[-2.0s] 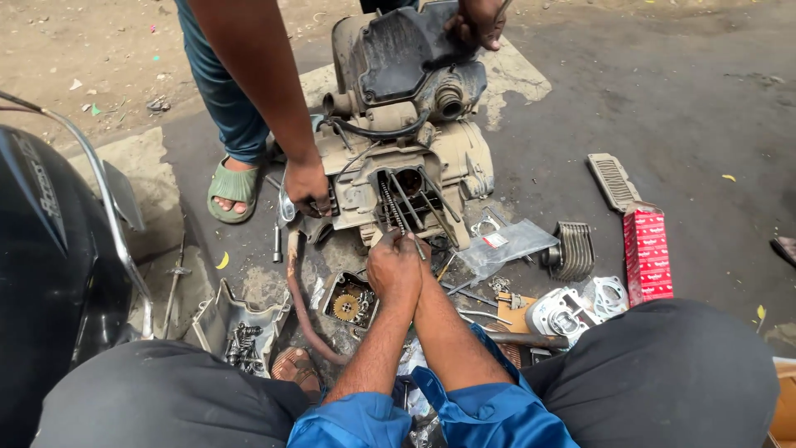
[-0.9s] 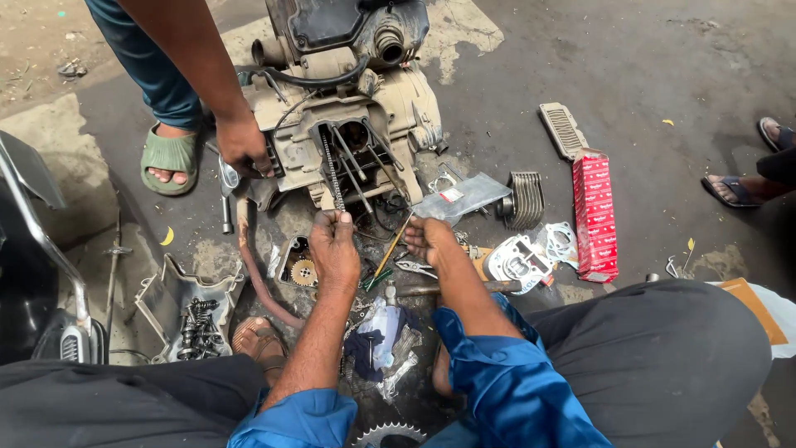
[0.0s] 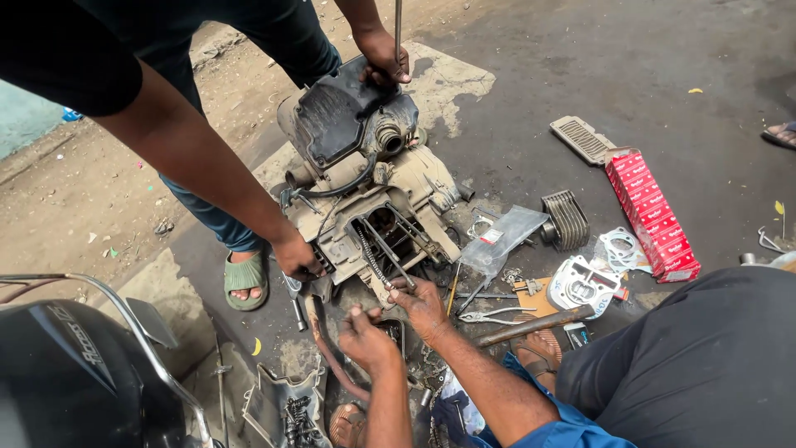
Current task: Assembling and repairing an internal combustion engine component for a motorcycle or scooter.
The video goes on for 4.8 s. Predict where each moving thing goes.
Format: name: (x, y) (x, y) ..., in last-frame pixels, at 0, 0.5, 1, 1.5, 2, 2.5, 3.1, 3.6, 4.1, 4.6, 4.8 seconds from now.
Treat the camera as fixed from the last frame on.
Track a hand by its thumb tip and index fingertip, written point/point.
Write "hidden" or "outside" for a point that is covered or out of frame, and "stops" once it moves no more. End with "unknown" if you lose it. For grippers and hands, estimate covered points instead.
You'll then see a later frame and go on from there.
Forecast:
metal timing chain: (374, 265) (375, 255) (375, 255) (374, 241) (375, 247) (375, 246) (366, 239) (375, 241) (369, 238) stops
left hand: (363, 304)/(368, 300) (326, 273)/(318, 275) (299, 237)/(297, 227) (293, 243)/(303, 242) (293, 245)/(301, 251) (287, 235)/(307, 250) (296, 254)/(294, 269) (309, 291)/(295, 292) (295, 248)/(291, 243) (288, 244)/(298, 247) (288, 243)/(298, 249)
right hand: (394, 292)/(390, 285) (388, 281)/(394, 282) (390, 279)/(391, 270) (384, 253)/(379, 251) (380, 259)/(378, 250) (379, 260)/(378, 253) (376, 258)/(373, 253) (382, 255)/(382, 251) (376, 255)/(379, 258) (370, 250)/(376, 251) (372, 248)/(378, 250)

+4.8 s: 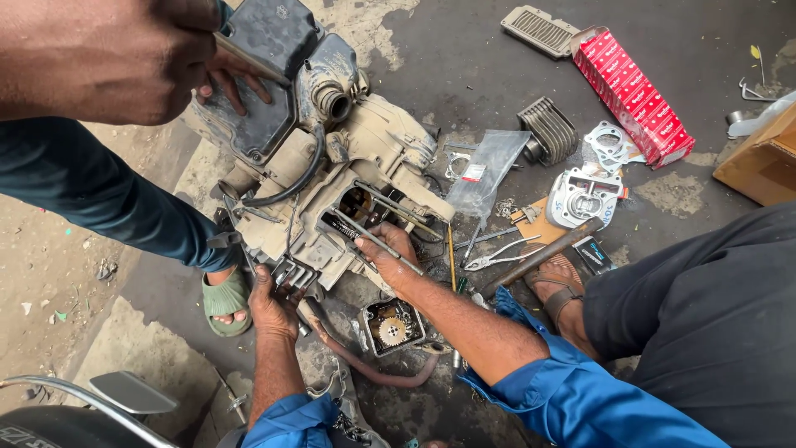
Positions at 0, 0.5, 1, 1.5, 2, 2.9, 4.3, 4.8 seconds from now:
metal timing chain: (346, 230) (342, 232) (345, 235) (344, 241) (355, 242) (363, 252) stops
left hand: (258, 269)/(271, 265) (241, 262)/(268, 265) (240, 255)/(265, 269) (235, 253)/(277, 266) (225, 261)/(257, 267) (245, 264)/(262, 260) (249, 266)/(253, 259) (251, 270)/(278, 274)
right hand: (355, 242)/(362, 240) (357, 247)/(364, 245) (362, 254)/(374, 243) (364, 263)/(375, 247) (382, 271)/(391, 258) (394, 292)/(405, 267) (422, 306)/(411, 262) (418, 303)/(411, 259)

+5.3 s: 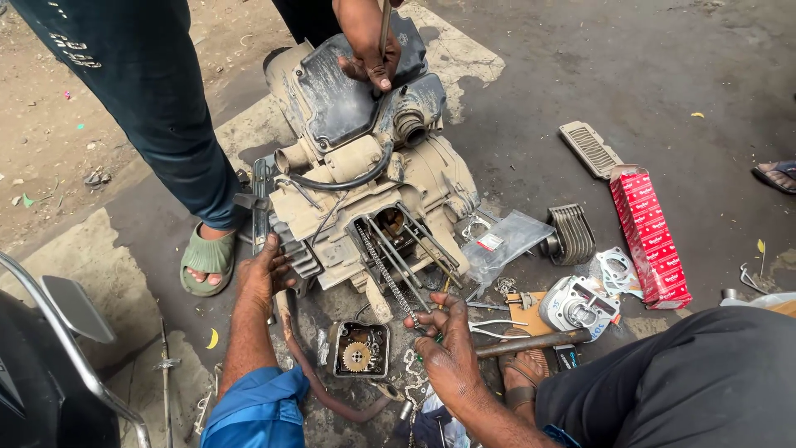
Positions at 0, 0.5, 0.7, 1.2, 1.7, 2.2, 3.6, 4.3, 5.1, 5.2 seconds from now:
metal timing chain: (387, 274) (384, 272) (387, 268) (387, 274) (368, 287) stops
dark blue rag: (429, 426) (429, 426) (429, 426) (429, 426) (429, 426) (418, 435) (405, 240) (404, 303) (352, 266) (358, 257)
left hand: (275, 236)/(281, 247) (262, 204)/(285, 233) (261, 199)/(286, 221) (245, 205)/(273, 207) (320, 334)/(319, 340) (405, 416)/(396, 405) (359, 234)/(350, 242) (364, 354)/(350, 342) (356, 265)/(341, 258) (353, 253)/(339, 248)
right hand: (418, 345)/(431, 299) (420, 340)/(429, 295) (420, 339)/(430, 293) (423, 339)/(432, 300) (402, 321)/(400, 300) (419, 375)/(412, 371) (390, 361)/(386, 359) (387, 302)/(403, 285) (398, 338)/(385, 341) (396, 344)/(387, 349)

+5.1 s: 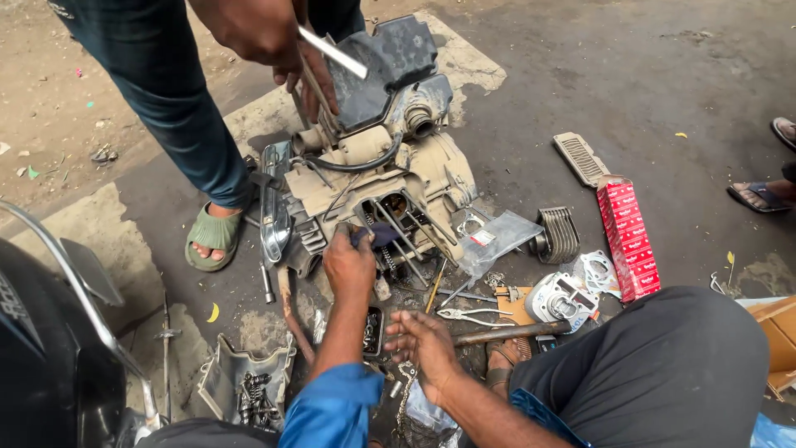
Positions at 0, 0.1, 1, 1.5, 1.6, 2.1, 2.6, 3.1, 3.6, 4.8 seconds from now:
metal timing chain: (388, 259) (388, 259) (388, 259) (385, 261) (396, 266) (437, 301) (430, 272) (402, 270) (396, 267) (391, 295)
dark blue rag: (377, 235) (382, 228) (445, 296) (445, 302) (438, 302) (420, 262) (403, 240) (396, 237) (394, 239) (433, 241)
left hand: (371, 242)/(357, 235) (368, 232)/(355, 226) (402, 281)/(379, 287) (394, 288)/(389, 293) (400, 297)/(399, 307) (405, 287)/(398, 281) (406, 293)/(402, 292) (404, 295)/(400, 292) (407, 296)/(400, 290) (420, 310)/(408, 296)
right hand: (407, 313)/(394, 316) (405, 320)/(395, 325) (437, 299)/(438, 295) (441, 303)/(439, 299) (435, 303)/(440, 297) (402, 259)/(404, 256) (384, 250)/(389, 233) (395, 247)/(395, 243) (397, 263)/(393, 243) (444, 237)/(443, 228)

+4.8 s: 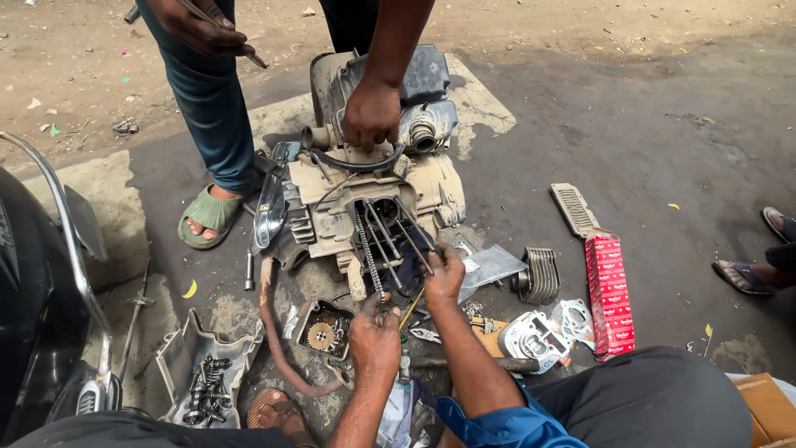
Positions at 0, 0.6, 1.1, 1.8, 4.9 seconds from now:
dark blue rag: (419, 246) (369, 196) (417, 201) (410, 234) hidden
long red carton: (609, 295) (609, 295) (609, 295) (609, 295) (633, 283)
right hand: (431, 251)/(431, 243) (386, 193)/(381, 189) (412, 222)/(410, 215) (389, 265)/(387, 241) (624, 344)/(638, 343)

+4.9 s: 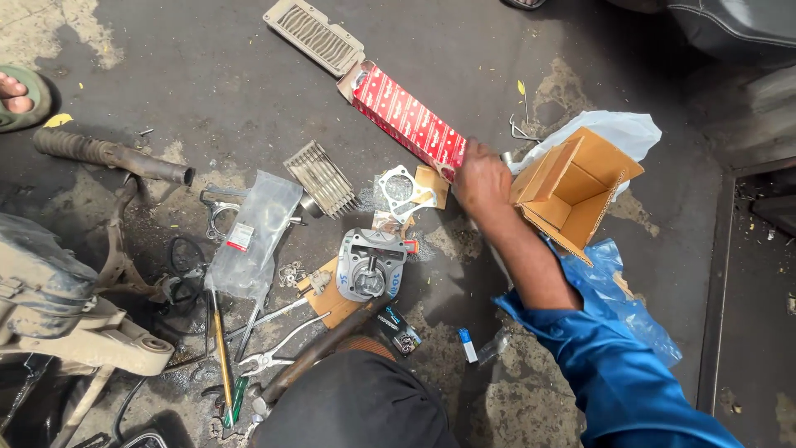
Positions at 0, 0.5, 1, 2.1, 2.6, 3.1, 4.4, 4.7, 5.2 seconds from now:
dark blue rag: hidden (265, 400) outside stops
green and white cylinder base gasket: (402, 193) (409, 188) (386, 220) outside outside outside outside outside outside
long red carton: (410, 121) (455, 211) stops
right hand: (450, 179)/(463, 165) (428, 213)/(424, 203) (428, 217)/(415, 206) outside outside outside outside outside outside

